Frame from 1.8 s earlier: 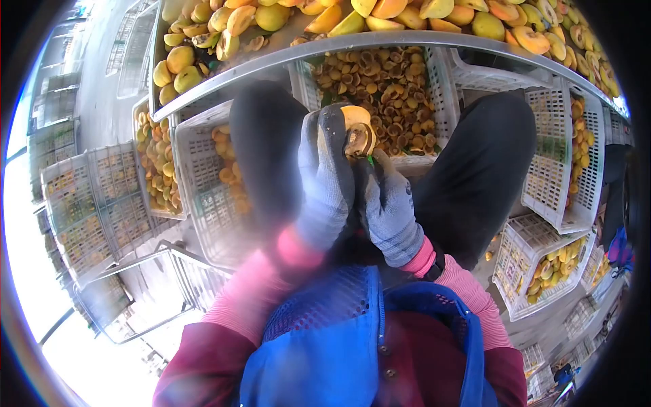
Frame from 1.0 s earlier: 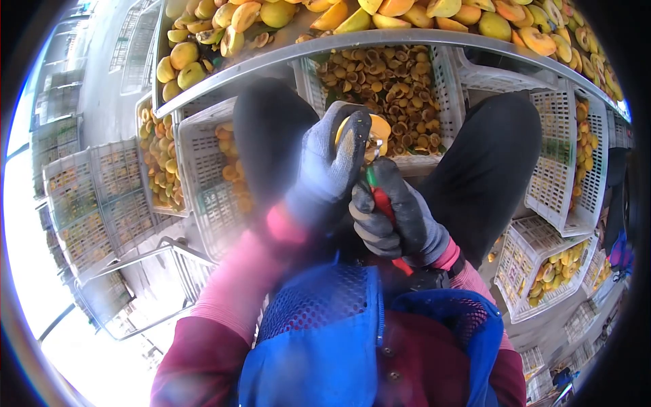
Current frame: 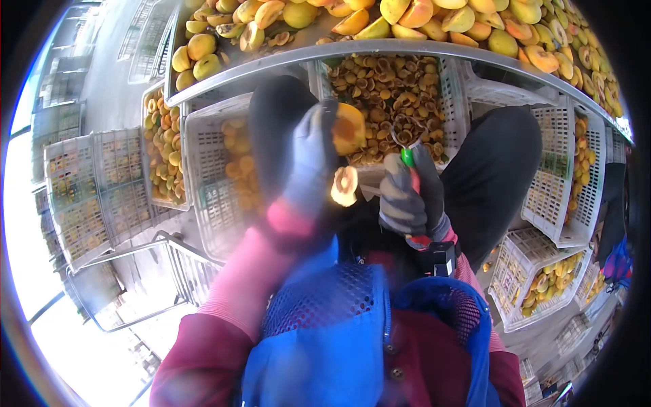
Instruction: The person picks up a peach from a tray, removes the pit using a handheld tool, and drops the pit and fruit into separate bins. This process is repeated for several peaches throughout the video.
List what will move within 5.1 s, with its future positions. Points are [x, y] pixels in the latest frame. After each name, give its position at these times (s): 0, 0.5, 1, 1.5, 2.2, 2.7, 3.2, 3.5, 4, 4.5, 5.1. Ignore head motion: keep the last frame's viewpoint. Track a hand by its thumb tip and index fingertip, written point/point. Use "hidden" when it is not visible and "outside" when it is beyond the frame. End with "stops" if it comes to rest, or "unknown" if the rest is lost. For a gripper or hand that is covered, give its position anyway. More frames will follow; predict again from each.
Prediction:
red and green pitting tool: [411, 171] [396, 155] [399, 81] [377, 128] [373, 149] [390, 169] [389, 155] [392, 150] [391, 127] [388, 106] [375, 147]
orange peach half: [251, 36] [248, 33] [362, 80] [357, 99] [365, 117] [379, 131] [317, 124] hidden hidden hidden hidden
orange peach half: hidden hidden [272, 5] [272, 5] [272, 5] [272, 5] [272, 5] [272, 5] [302, 20] [359, 116] [364, 121]
left hand: [318, 102]/[330, 100] [260, 39]/[239, 30] [351, 104]/[357, 54] [333, 93]/[358, 94] [358, 99]/[371, 92] [373, 115]/[390, 111] [307, 125]/[292, 98] [234, 56]/[217, 56] [321, 13]/[314, 3] [348, 89]/[363, 96] [334, 111]/[348, 109]
right hand: [415, 146]/[403, 176] [407, 131]/[385, 153] [390, 72]/[372, 88] [367, 139]/[375, 127] [372, 153]/[361, 148] [392, 147]/[387, 174] [394, 136]/[388, 152] [398, 128]/[383, 145] [391, 109]/[378, 112] [378, 118]/[375, 110] [369, 157]/[373, 137]

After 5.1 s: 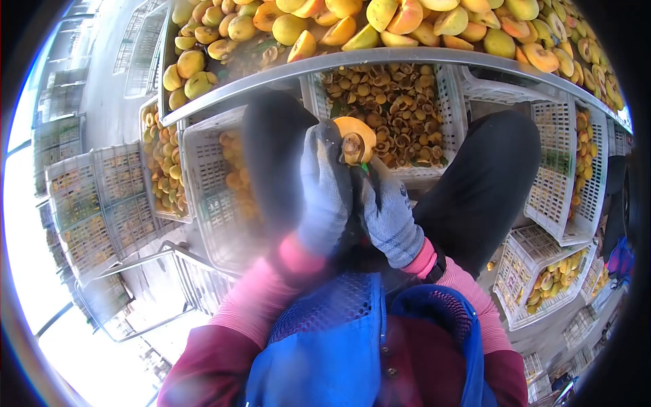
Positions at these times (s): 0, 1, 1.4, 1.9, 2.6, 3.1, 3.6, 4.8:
red and green pitting tool: [364, 169] [371, 173] [370, 167] [368, 178] [386, 196] [378, 176] [378, 152] [395, 101]
orange peach half: [354, 139] [360, 142] [356, 136] [365, 149] [353, 148] hidden hidden hidden
orange peach half: hidden hidden hidden hidden hidden [264, 11] outside [361, 111]
left hand: [321, 133]/[337, 129] [333, 135]/[341, 121] [342, 156]/[335, 119] [348, 137]/[346, 119] [330, 128]/[351, 130] [210, 97]/[192, 90] outside [331, 134]/[357, 80]
right hand: [358, 180]/[363, 158] [365, 187]/[361, 163] [361, 183]/[367, 151] [364, 193]/[362, 170] [391, 168]/[387, 213] [382, 150]/[367, 178] [387, 129]/[370, 153] [397, 94]/[374, 116]

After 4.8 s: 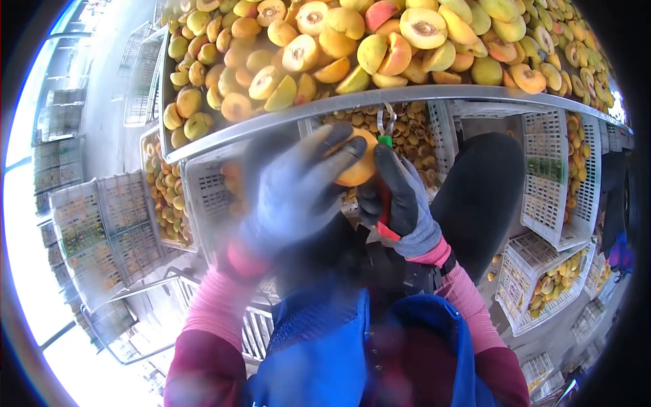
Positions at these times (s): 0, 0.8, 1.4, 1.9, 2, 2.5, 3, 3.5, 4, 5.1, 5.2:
red and green pitting tool: [386, 153] [362, 216] [372, 244] [375, 220] [380, 215] [380, 198] [337, 190] [359, 241] [388, 211] [384, 160] [377, 174]
orange peach half: [355, 158] [350, 181] [368, 184] [268, 183] [213, 181] hidden hidden hidden hidden hidden hidden
orange peach half: [236, 107] [236, 107] [236, 107] [236, 107] [236, 107] [235, 98] [320, 166] [349, 191] [240, 189] hidden hidden
yellow peach half: [265, 82] [265, 82] [265, 82] [265, 82] [265, 82] [265, 82] [265, 82] [265, 82] [265, 82] [354, 166] [342, 170]
left hand: [329, 186]/[350, 140] [339, 194]/[331, 170] [352, 176]/[360, 169] [264, 188]/[237, 168] [224, 179]/[208, 167] [246, 95]/[226, 84] [316, 173]/[302, 143] [337, 175]/[354, 168] [235, 183]/[233, 165] [340, 193]/[332, 147] [331, 171]/[339, 153]
right hand: [386, 147]/[367, 166] [359, 227]/[364, 211] [368, 218]/[354, 244] [381, 198]/[376, 225] [382, 196]/[374, 222] [384, 172]/[368, 195] [332, 201]/[329, 194] [358, 215]/[345, 239] [390, 190]/[385, 218] [376, 162]/[361, 169] [365, 179]/[354, 172]

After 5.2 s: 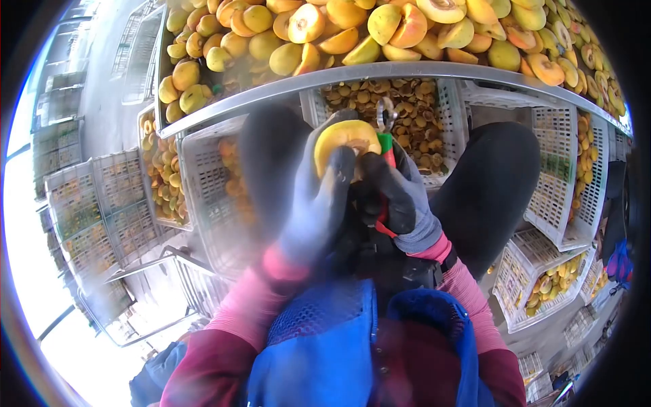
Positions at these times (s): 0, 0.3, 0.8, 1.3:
red and green pitting tool: [387, 151] [373, 181] [376, 190] [374, 189]
yellow peach half: [346, 146] [342, 149] [351, 153] [360, 157]
left hand: [335, 144]/[345, 125] [323, 141]/[345, 136] [332, 152]/[354, 146] [357, 150]/[364, 136]
right hand: [373, 155]/[360, 147] [367, 194]/[376, 175] [369, 202]/[377, 189] [367, 213]/[362, 191]

